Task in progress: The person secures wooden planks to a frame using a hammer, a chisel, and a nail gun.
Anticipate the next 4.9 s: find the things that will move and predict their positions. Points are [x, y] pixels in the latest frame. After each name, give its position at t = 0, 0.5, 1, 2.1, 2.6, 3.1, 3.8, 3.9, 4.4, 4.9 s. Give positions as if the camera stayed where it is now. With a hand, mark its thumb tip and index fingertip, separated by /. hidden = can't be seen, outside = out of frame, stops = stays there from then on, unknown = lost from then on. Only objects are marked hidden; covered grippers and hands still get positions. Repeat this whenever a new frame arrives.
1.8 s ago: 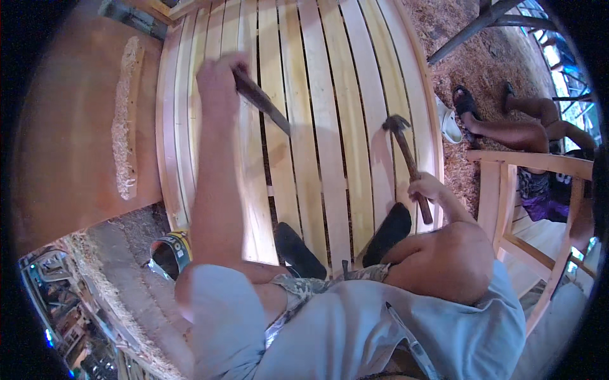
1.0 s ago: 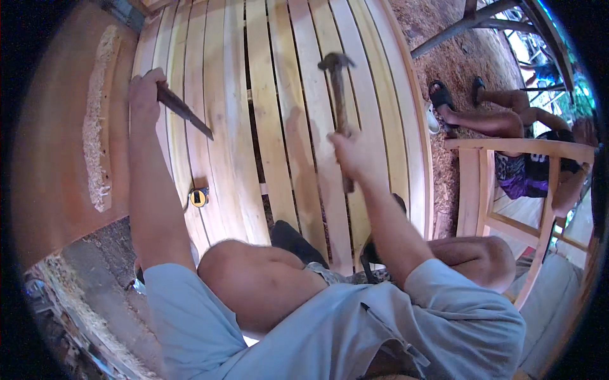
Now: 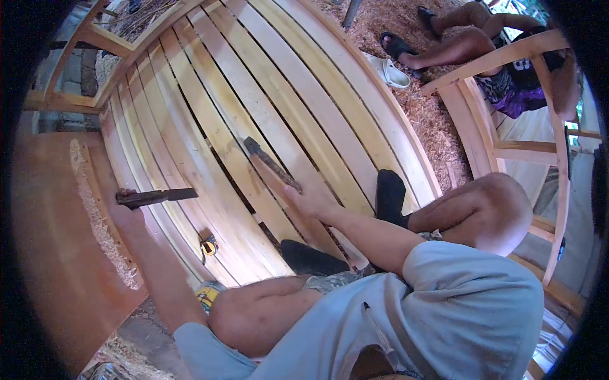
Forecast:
claw hammer with wooden handle: [277, 169] [283, 117] [308, 103] [298, 163] [305, 166] [259, 202] [286, 161] [277, 176] [290, 168] [321, 146]
dark flat metal chisel: [157, 197] [157, 190] [159, 187] [196, 91] [254, 82] [275, 80] [266, 94] [256, 99] [263, 98] [247, 106]
left hand: [112, 190]/[118, 191] [115, 175]/[120, 174] [115, 170]/[119, 173] [159, 53]/[164, 59] [241, 45]/[237, 56] [261, 59]/[256, 67] [249, 67]/[249, 74] [243, 71]/[244, 77] [249, 71]/[251, 77] [230, 96]/[234, 98]
right hand: [288, 189]/[293, 186] [291, 138]/[297, 147] [312, 113]/[318, 127] [295, 181]/[298, 182] [306, 187]/[313, 185] [255, 216]/[247, 210] [283, 173]/[285, 173] [276, 195]/[279, 192] [288, 178]/[290, 177] [319, 167]/[318, 161]

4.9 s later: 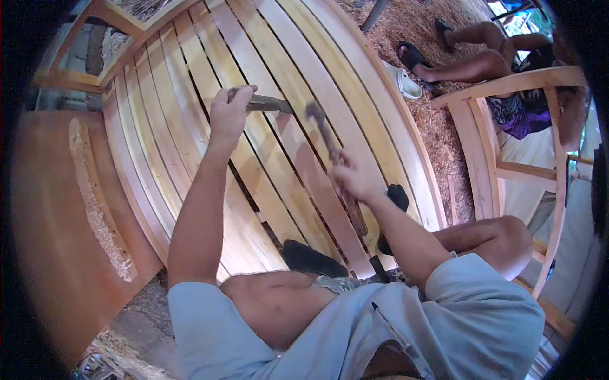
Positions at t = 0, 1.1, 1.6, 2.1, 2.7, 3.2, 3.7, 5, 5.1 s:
claw hammer with wooden handle: [332, 150] [319, 110] [308, 92] [335, 103] [328, 132] [307, 129] [291, 172] [256, 208] [264, 185]
dark flat metal chisel: [262, 103] [264, 103] [262, 109] [223, 108] [170, 189] [164, 187] [211, 119] [247, 103] [248, 106]
left hand: [245, 91]/[247, 93] [256, 93]/[249, 98] [259, 83]/[252, 89] [207, 90]/[197, 94] [154, 193]/[155, 188] [141, 195]/[145, 189] [193, 104]/[191, 112] [237, 86]/[225, 99] [239, 89]/[229, 102]
right hand: [329, 172]/[328, 165] [315, 111]/[324, 118] [321, 101]/[334, 100] [374, 107]/[371, 105] [328, 152]/[332, 149] [310, 149]/[314, 146] [303, 187]/[301, 182] [259, 216]/[262, 218] [257, 203]/[262, 205]

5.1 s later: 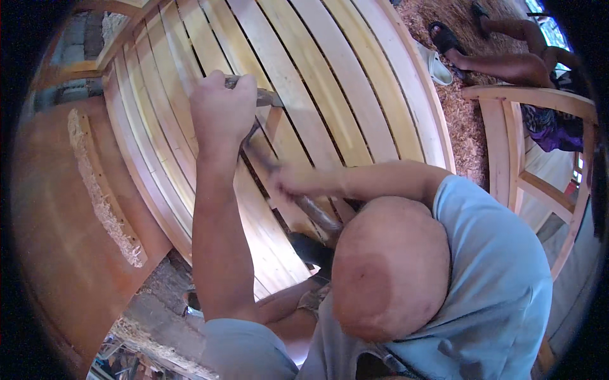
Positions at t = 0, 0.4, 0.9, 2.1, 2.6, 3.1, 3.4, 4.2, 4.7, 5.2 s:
claw hammer with wooden handle: [278, 174] [268, 214] [307, 167] [330, 134] [326, 106] [323, 99] [325, 96] [278, 88] [285, 76] [298, 108]
dark flat metal chisel: [260, 96] [259, 83] [229, 100] [165, 192] stops
left hand: [248, 77]/[237, 91] [260, 77]/[250, 90] [199, 84]/[197, 90] [143, 214]/[145, 209] [143, 215]/[146, 213] [142, 212]/[147, 212] [146, 216]/[149, 219] [143, 213]/[149, 218] [143, 205]/[145, 211] [143, 207]/[144, 212]
right hand: [270, 193]/[275, 195] [272, 223]/[278, 226] [300, 185]/[307, 185] [337, 148]/[343, 153] [337, 116]/[343, 114] [333, 113]/[342, 111] [334, 108]/[343, 104] [297, 112]/[305, 120] [304, 111]/[310, 121] [308, 109]/[319, 114]

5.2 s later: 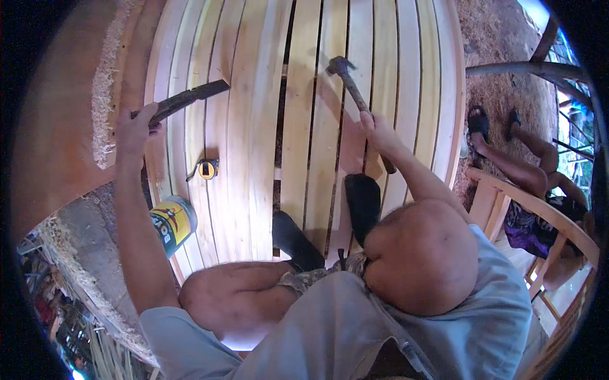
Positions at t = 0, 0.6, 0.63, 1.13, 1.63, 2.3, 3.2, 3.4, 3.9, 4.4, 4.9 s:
claw hammer with wooden handle: [361, 104] [353, 53] [360, 49] [332, 78] [335, 92] [362, 143] [390, 135] stops
dark flat metal chisel: [182, 100] [186, 98] [187, 95] [187, 95] [189, 97] [303, 158] [414, 105] [420, 98] [386, 101] [393, 119] [403, 123]
left hand: [154, 102]/[149, 109] [167, 100]/[156, 113] [170, 98]/[158, 111] [166, 98]/[157, 112] [174, 103]/[161, 111] [264, 153]/[268, 158] [180, 206]/[186, 218] [171, 205]/[179, 221] [175, 162]/[163, 170] [170, 153]/[165, 146] [170, 172]/[166, 167]
right hand: [367, 111]/[367, 120] [359, 82]/[352, 95] [363, 85]/[353, 95] [338, 104]/[343, 112] [344, 104]/[350, 108] [346, 175]/[340, 156] [418, 142]/[428, 144] [431, 134]/[443, 135] [409, 137]/[423, 133] [416, 156]/[430, 146] [415, 163]/[426, 154]

